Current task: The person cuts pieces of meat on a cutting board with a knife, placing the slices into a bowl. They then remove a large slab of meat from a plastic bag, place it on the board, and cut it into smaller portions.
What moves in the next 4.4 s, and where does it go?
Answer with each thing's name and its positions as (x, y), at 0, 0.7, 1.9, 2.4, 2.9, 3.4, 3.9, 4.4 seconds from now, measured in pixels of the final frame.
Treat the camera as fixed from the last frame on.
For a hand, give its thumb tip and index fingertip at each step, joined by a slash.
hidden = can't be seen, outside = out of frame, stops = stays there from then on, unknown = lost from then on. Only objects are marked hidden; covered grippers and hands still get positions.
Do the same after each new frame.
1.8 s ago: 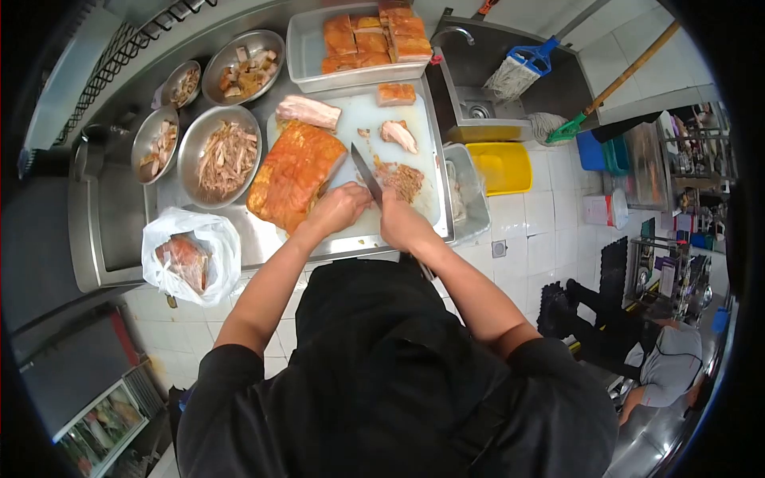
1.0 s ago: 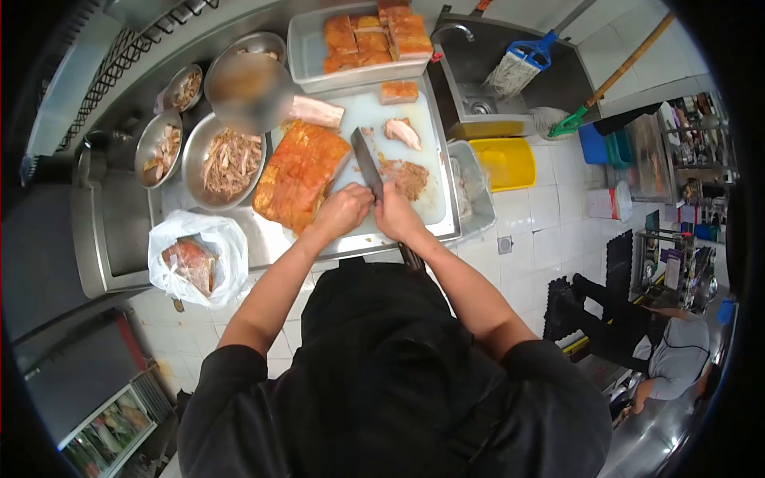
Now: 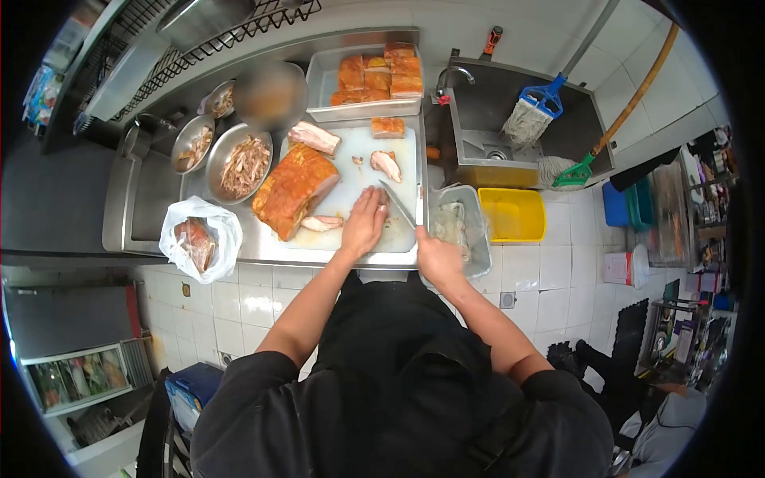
cleaver with dark handle: (404, 212) (402, 227) (398, 222) (394, 231) (389, 212) (376, 212) (378, 203) (376, 223)
pile of chopped meat: (378, 209) (386, 208) (248, 166) (248, 166) (248, 166) hidden hidden hidden
strip of browned pork: (322, 222) (322, 222) (322, 222) (344, 199) (368, 209) (366, 208) (368, 209) (366, 218)
left hand: (382, 206)/(377, 189) (400, 202)/(380, 181) (274, 164)/(278, 158) (344, 206)/(337, 194) (365, 223)/(363, 210) (369, 213)/(363, 202) (367, 215)/(365, 199) (354, 224)/(352, 213)
right hand: (424, 243)/(423, 231) (399, 244)/(402, 244) (397, 244)/(406, 241) (402, 252)/(409, 249) (401, 237)/(403, 231) (400, 235)/(403, 227) (400, 219)/(399, 214) (390, 249)/(397, 242)

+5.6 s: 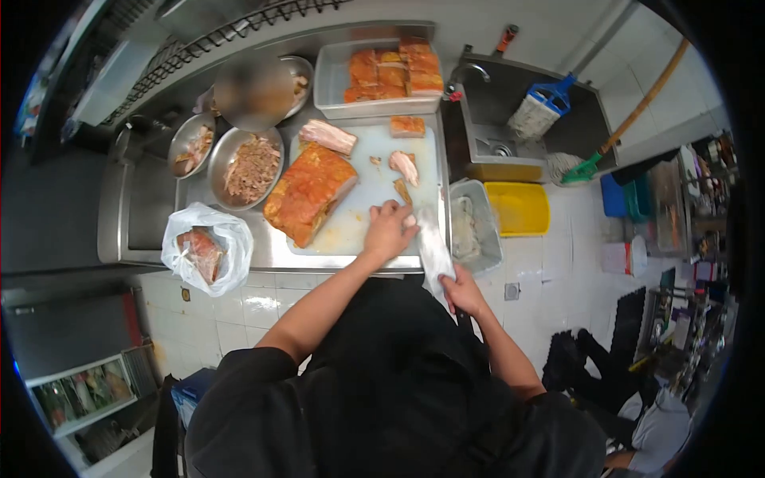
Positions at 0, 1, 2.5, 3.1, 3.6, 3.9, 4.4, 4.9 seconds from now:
cleaver with dark handle: (436, 261) (390, 254) (406, 225) (388, 228) (386, 211) (389, 226) (387, 223) (418, 212)
strip of browned pork: (405, 220) (369, 215) hidden hidden hidden hidden hidden hidden
small brown piece of pork: (403, 191) (403, 191) (383, 221) (383, 222) (384, 215) stops
left hand: (413, 226)/(409, 207) (372, 228)/(373, 206) (380, 220)/(383, 212) (373, 220)/(380, 214) (373, 220)/(379, 215) (373, 220)/(379, 215) (372, 220)/(379, 216) (383, 226)/(386, 211)
right hand: (441, 271)/(438, 266) (391, 270)/(390, 262) (418, 253)/(423, 245) (405, 259)/(406, 254) (403, 241)/(403, 234) (407, 260)/(410, 250) (411, 255)/(410, 245) (426, 239)/(434, 231)

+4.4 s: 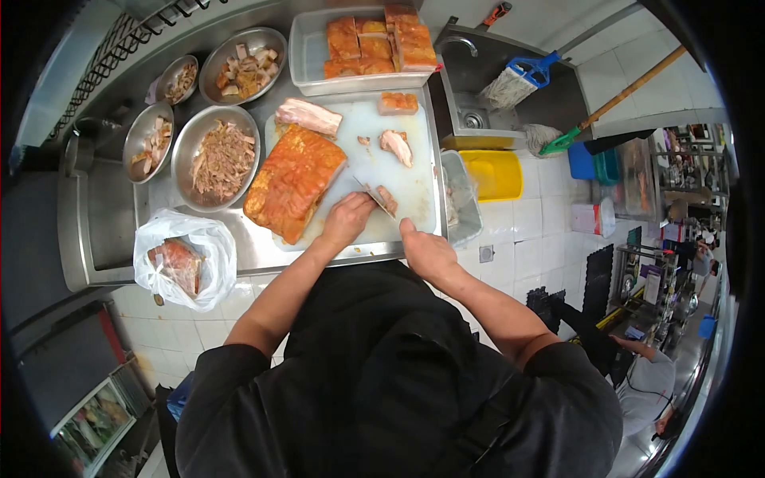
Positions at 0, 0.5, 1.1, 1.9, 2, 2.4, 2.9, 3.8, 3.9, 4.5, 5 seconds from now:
cleaver with dark handle: (386, 209) (418, 197) (423, 211) (392, 191) (389, 191) (389, 194) (386, 189) (377, 191) (377, 197) (425, 236) (368, 215)
small brown piece of pork: (382, 201) (385, 201) (382, 193) (386, 205) (385, 207) (386, 209) (382, 203) (385, 199) (386, 200) (389, 203) (312, 176)
left hand: (367, 206)/(374, 201) (380, 212)/(382, 196) (401, 219)/(397, 189) (379, 210)/(385, 206) (378, 211)/(384, 207) (377, 210)/(384, 205) (374, 213)/(380, 209) (367, 209)/(373, 208) (366, 212)/(372, 210) (394, 196)/(381, 170) (342, 170)/(337, 147)
right hand: (415, 242)/(413, 231) (429, 224)/(435, 214) (434, 238)/(440, 228) (406, 214)/(410, 211) (400, 222)/(405, 216) (394, 223)/(402, 218) (395, 224)/(401, 212) (392, 220)/(395, 207) (390, 227)/(391, 212) (425, 249)/(425, 240) (363, 229)/(359, 209)

